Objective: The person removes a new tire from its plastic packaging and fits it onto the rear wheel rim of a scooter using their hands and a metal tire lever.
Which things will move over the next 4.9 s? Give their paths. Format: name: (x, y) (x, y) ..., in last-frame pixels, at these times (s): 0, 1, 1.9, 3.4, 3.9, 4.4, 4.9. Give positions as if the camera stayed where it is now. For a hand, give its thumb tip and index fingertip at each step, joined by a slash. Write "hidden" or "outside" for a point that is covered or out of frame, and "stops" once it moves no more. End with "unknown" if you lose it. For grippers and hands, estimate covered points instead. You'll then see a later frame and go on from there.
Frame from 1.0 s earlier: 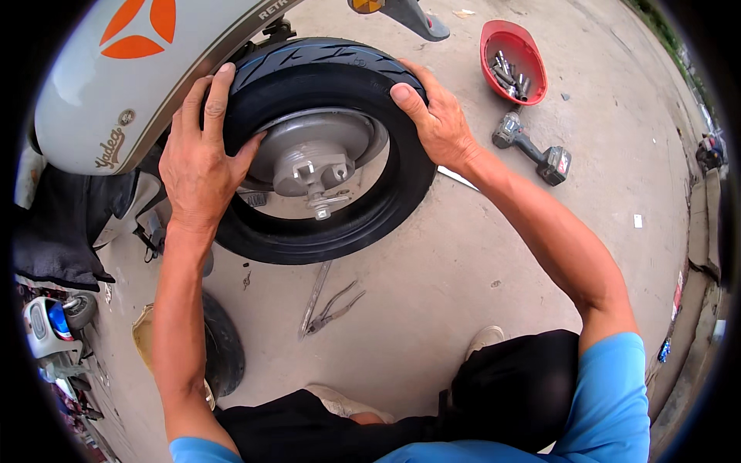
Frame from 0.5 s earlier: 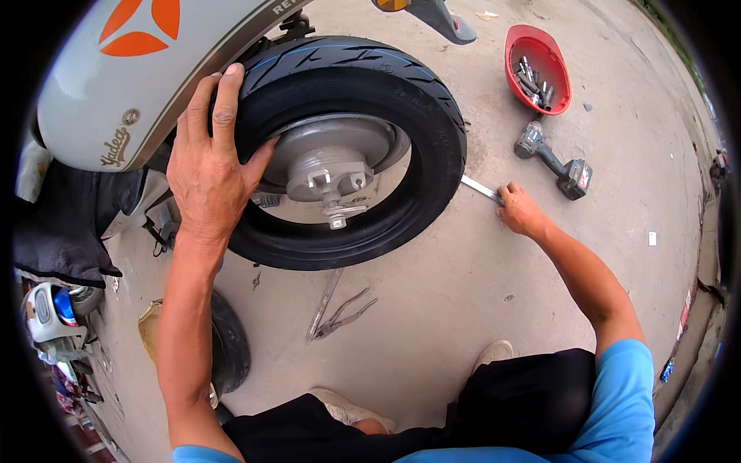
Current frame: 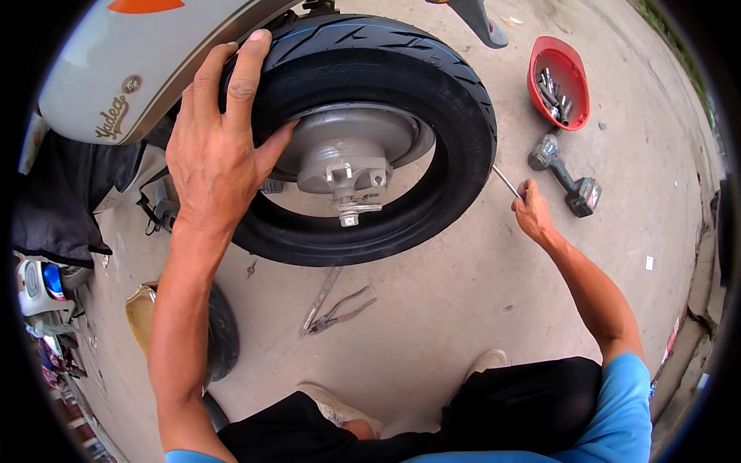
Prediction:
new black tire with blue stripe: (359, 72) (371, 78) (374, 82) (390, 80) (391, 94) (403, 92) (388, 91)
curved metal tire lever: (508, 184) (500, 77) (502, 98) (482, 107) (477, 121) (479, 200) (479, 200)
left hand: (269, 122)/(263, 32) (300, 126)/(243, 67) (242, 113)/(201, 77) (292, 111)/(308, 17) (301, 113)/(352, 30) (296, 108)/(330, 25) (283, 122)/(317, 38)
right hand: (511, 199)/(519, 195) (509, 127)/(471, 119) (494, 124)/(470, 138) (487, 135)/(458, 145) (479, 151)/(442, 148) (576, 170)/(553, 140) (466, 134)/(462, 110)

